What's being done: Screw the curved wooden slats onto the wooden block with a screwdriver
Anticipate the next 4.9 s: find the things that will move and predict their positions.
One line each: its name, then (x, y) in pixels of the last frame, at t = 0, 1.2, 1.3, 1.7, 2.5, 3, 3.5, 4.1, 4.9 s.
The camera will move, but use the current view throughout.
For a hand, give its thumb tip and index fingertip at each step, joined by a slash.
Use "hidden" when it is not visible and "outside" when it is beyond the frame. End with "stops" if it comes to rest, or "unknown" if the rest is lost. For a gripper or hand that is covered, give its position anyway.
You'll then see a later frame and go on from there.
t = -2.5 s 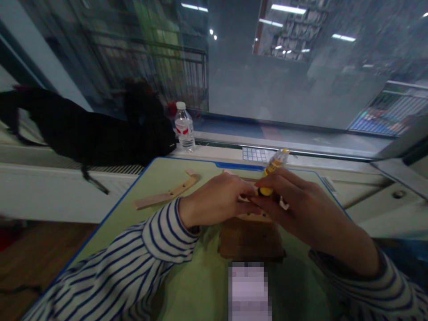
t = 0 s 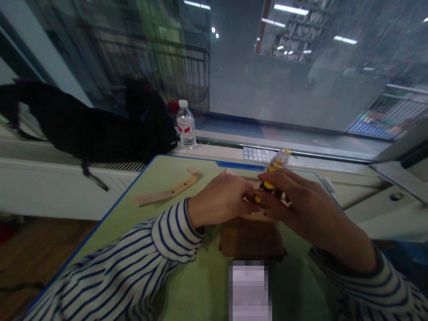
right hand: (262, 196)/(256, 181) (262, 194)/(262, 187) (263, 195)/(259, 180) (271, 194)/(256, 182) (263, 194)/(261, 187) (267, 197)/(254, 182) (266, 195)/(262, 189) (265, 199)/(252, 180) (262, 199)/(255, 186)

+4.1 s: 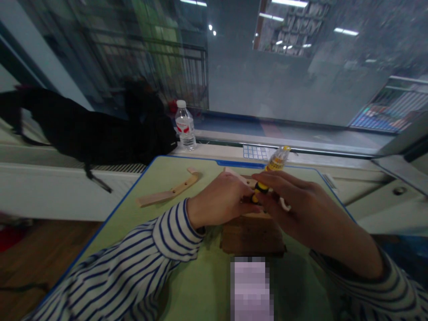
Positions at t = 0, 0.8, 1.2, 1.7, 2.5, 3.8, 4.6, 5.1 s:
right hand: (263, 196)/(250, 178) (261, 197)/(254, 183) (262, 193)/(257, 183) (262, 191)/(260, 184) (261, 197)/(253, 178) (259, 193)/(261, 189) (261, 195)/(253, 183) (260, 195)/(254, 185)

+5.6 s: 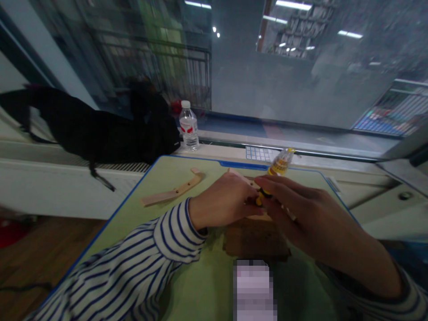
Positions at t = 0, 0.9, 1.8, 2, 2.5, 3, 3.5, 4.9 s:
right hand: (269, 204)/(253, 183) (265, 200)/(258, 189) (270, 197)/(255, 184) (269, 197)/(262, 184) (271, 196)/(264, 184) (272, 196)/(258, 183) (268, 198)/(261, 189) (268, 201)/(254, 179)

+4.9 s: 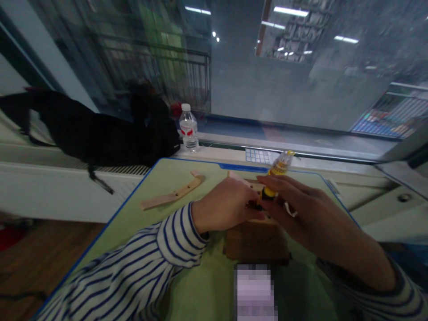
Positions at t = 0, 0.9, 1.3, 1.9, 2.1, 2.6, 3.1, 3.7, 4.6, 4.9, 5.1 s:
left hand: (268, 216)/(260, 216) (271, 217)/(268, 214) (270, 214)/(260, 214) (264, 211)/(268, 204) (260, 209)/(271, 206) (269, 212)/(265, 207) (265, 210)/(256, 212) (266, 211)/(263, 210) (262, 211)/(258, 213) (260, 211)/(259, 214) (268, 213)/(261, 213)
right hand: (268, 204)/(254, 182) (267, 197)/(265, 192) (274, 200)/(259, 182) (270, 196)/(262, 189) (267, 195)/(267, 189) (264, 197)/(261, 190) (275, 200)/(258, 188) (268, 198)/(262, 189) (272, 199)/(259, 188) (271, 198)/(264, 191) (271, 196)/(264, 189)

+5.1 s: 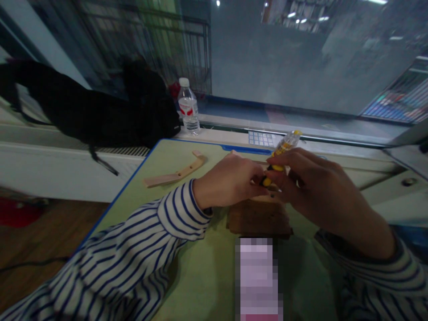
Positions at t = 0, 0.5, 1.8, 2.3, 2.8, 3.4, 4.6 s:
left hand: (270, 192)/(262, 192) (268, 192)/(260, 192) (270, 192)/(260, 192) (263, 191)/(265, 194) (252, 182)/(253, 181) (240, 191)/(250, 189) (234, 188)/(235, 189)
right hand: (274, 175)/(268, 168) (283, 178)/(265, 160) (281, 181)/(263, 159) (275, 177)/(266, 167) (271, 179)/(263, 174) (282, 183)/(263, 166) (274, 188)/(263, 172)

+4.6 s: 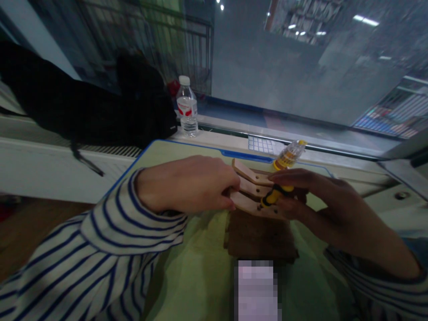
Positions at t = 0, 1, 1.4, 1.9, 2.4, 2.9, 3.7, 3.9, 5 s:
left hand: (236, 201)/(236, 202) (238, 201)/(233, 202) (239, 201)/(236, 200) (237, 199)/(230, 202) stops
right hand: (282, 205)/(271, 187) (277, 211)/(273, 205) (281, 205)/(276, 191) (286, 207)/(271, 192) (280, 209)/(278, 193) (278, 207)/(269, 196) (288, 207)/(274, 193) (286, 206)/(277, 189) (278, 201)/(268, 188)

